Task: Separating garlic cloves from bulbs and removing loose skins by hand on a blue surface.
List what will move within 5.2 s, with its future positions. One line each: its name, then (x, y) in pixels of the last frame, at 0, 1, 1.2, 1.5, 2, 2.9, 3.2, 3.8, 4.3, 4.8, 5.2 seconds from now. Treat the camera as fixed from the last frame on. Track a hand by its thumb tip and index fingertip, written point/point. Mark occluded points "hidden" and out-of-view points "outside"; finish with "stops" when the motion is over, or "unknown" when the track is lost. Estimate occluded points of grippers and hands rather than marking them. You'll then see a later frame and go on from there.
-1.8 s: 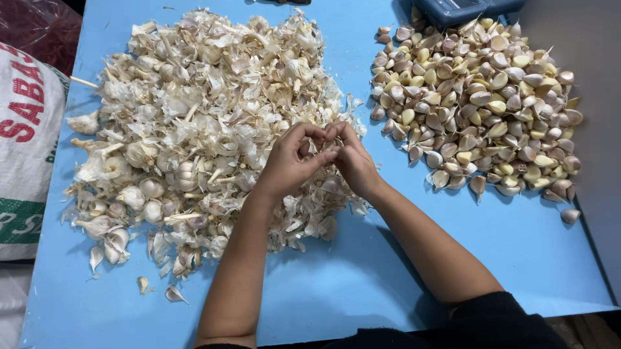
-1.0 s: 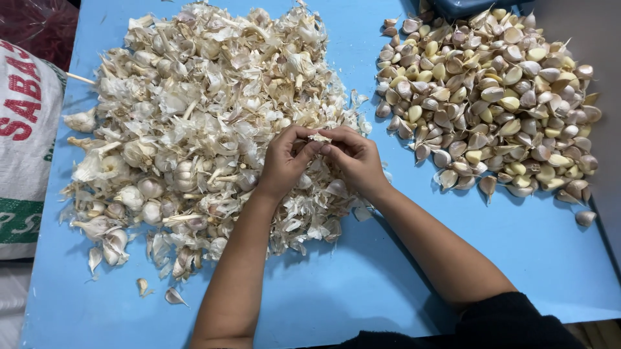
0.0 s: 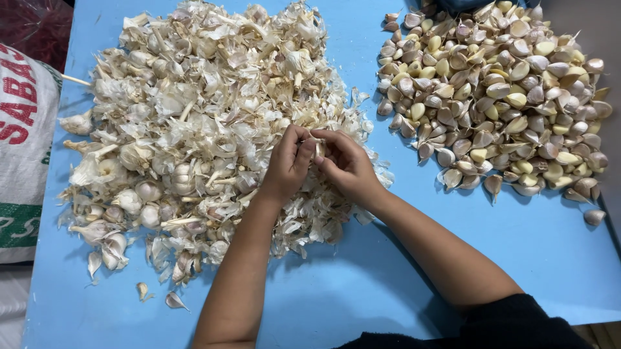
left hand: (313, 141)/(311, 146) (320, 150)/(322, 156) (326, 149)/(325, 150) (327, 147)/(330, 148) (311, 137)/(315, 139) (291, 132)/(308, 143) (308, 138)/(314, 143) (314, 141)/(320, 150) (316, 143)/(320, 154) (320, 152)/(321, 160) (319, 151)/(321, 160)
right hand: (317, 157)/(313, 133) (342, 139)/(326, 132) (332, 145)/(324, 133) (336, 149)/(330, 139) (338, 148)/(324, 133) (339, 143)/(324, 131) (326, 149)/(329, 137) (326, 148)/(324, 141) (329, 147)/(331, 138) (335, 144)/(326, 153) (332, 151)/(328, 148)

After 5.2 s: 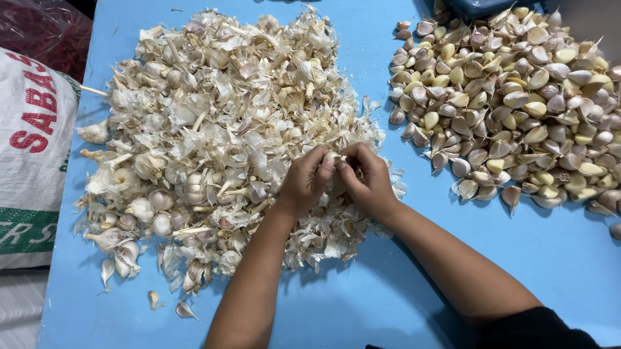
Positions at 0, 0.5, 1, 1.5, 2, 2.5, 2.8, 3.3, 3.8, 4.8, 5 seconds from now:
left hand: (331, 162)/(332, 171) (326, 156)/(333, 172) (329, 158)/(330, 175) (329, 161)/(332, 178) (339, 166)/(335, 169) (332, 155)/(333, 160) (335, 158)/(333, 159) (339, 163)/(328, 153) (341, 161)/(339, 148) (337, 159)/(336, 144) (332, 157)/(335, 143)
right hand: (343, 162)/(339, 159) (343, 156)/(339, 152) (347, 153)/(345, 157) (349, 148)/(344, 146) (343, 153)/(339, 149) (350, 147)/(343, 136) (339, 157)/(333, 147) (345, 149)/(338, 139) (348, 149)/(343, 146) (344, 150)/(343, 147) (343, 153)/(339, 153)

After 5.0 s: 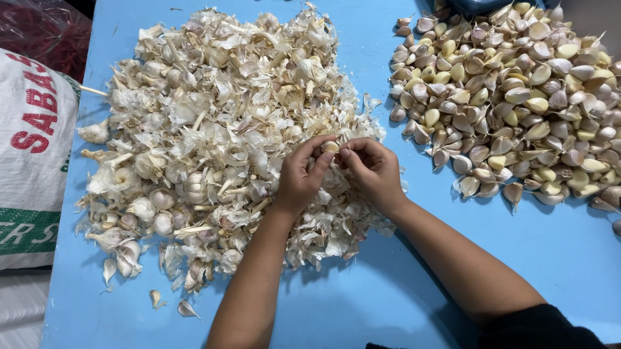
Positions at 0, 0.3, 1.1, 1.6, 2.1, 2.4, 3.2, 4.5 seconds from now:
small bunch of garlic cloves: (330, 148) (331, 148) (334, 150) (335, 152) (337, 154) (336, 154) (339, 156) (338, 159)
left hand: (332, 155)/(335, 141) (334, 152)/(337, 138) (334, 152)/(340, 140) (336, 154)/(342, 142) (338, 156)/(344, 143) (339, 158)/(345, 145) (342, 162)/(345, 150) (346, 162)/(341, 158)
right hand: (343, 152)/(339, 151) (342, 151)/(339, 148) (349, 148)/(343, 144) (346, 152)/(342, 150) (349, 152)/(347, 153) (355, 146)/(350, 147) (357, 145)/(352, 147) (345, 155)/(340, 150)

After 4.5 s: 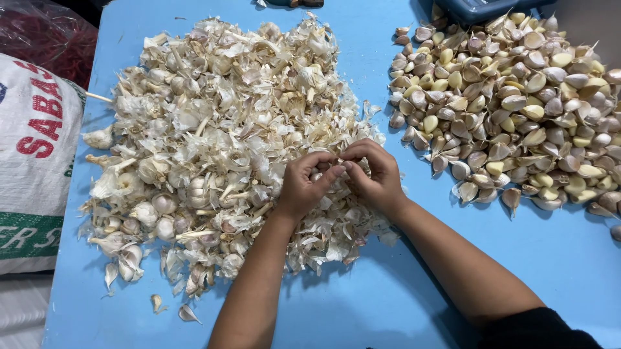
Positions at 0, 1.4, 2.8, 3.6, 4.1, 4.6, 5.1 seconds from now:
left hand: (345, 168)/(341, 163) (341, 164)/(338, 157) (339, 161)/(338, 152) (337, 160)/(340, 150) (330, 155)/(332, 144) (337, 162)/(335, 152) (338, 163)/(334, 154)
right hand: (344, 160)/(339, 156) (344, 159)/(340, 155) (346, 154)/(340, 150) (349, 153)/(344, 144) (362, 142)/(353, 139) (346, 154)/(339, 146) (349, 152)/(340, 148)

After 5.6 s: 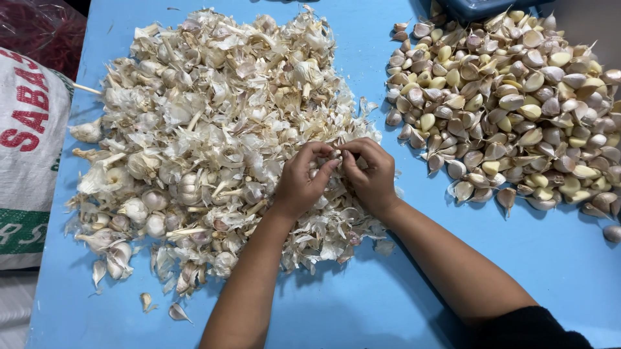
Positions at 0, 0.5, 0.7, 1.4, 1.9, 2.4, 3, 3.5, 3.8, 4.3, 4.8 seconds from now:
left hand: (334, 161)/(330, 152) (328, 154)/(330, 146) (323, 151)/(328, 143) (330, 156)/(330, 148) stops

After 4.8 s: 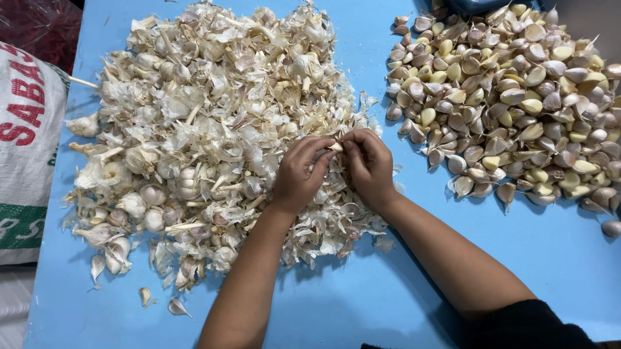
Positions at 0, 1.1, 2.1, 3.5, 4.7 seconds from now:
small bunch of garlic cloves: (335, 147) (301, 153) (309, 161) (326, 156) (324, 154)
left hand: (331, 153)/(334, 144) (314, 145)/(314, 150) (319, 155)/(311, 161) (327, 159)/(321, 167) (321, 160)/(322, 164)
right hand: (348, 141)/(342, 140) (344, 148)/(339, 134) (378, 147)/(372, 137) (340, 158)/(336, 145) (331, 159)/(332, 144)

